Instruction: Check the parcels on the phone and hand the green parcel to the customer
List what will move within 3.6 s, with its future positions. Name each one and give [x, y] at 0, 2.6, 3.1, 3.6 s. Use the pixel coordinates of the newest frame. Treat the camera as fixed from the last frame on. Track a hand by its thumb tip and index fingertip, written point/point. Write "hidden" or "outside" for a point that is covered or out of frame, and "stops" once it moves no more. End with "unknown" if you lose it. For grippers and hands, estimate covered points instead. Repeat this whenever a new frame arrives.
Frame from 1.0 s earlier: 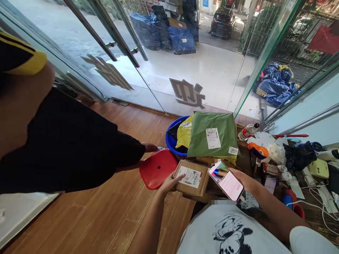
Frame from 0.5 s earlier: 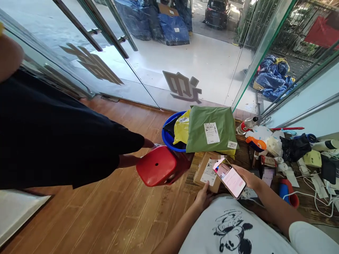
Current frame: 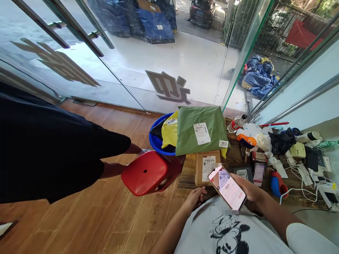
smartphone with white cable: [227, 188] [216, 146] [219, 148] [221, 158]
green mailer parcel: [201, 131] hidden hidden [193, 148]
right hand: [233, 178]/[221, 180] [217, 136]/[209, 142] [220, 139]/[214, 143] [224, 148]/[217, 153]

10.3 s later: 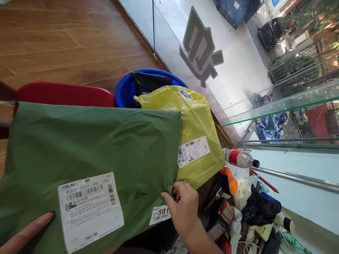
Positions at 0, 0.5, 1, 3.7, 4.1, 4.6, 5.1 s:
green mailer parcel: [95, 173] [95, 175] [107, 182] hidden hidden hidden hidden
right hand: [164, 191]/[171, 196] [165, 192]/[171, 194] [170, 189]/[174, 193] outside outside outside outside

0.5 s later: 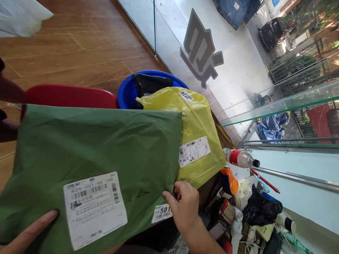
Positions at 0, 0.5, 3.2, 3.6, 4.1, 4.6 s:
green mailer parcel: [98, 175] [109, 182] hidden hidden hidden hidden
right hand: [166, 191]/[171, 194] [170, 189]/[174, 193] outside outside outside outside

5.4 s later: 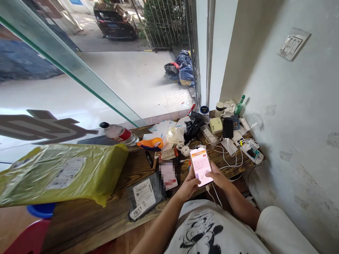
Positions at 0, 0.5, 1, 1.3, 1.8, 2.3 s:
left hand: [201, 183]/[199, 157] [200, 175]/[199, 161] [203, 185]/[200, 159] [199, 186]/[198, 159] [201, 179]/[199, 159] [202, 179]/[200, 159]
right hand: [204, 176]/[200, 164] [201, 177]/[200, 164] [204, 157]/[201, 162] [211, 157]/[203, 160] [210, 168]/[205, 153] [200, 167]/[201, 148]

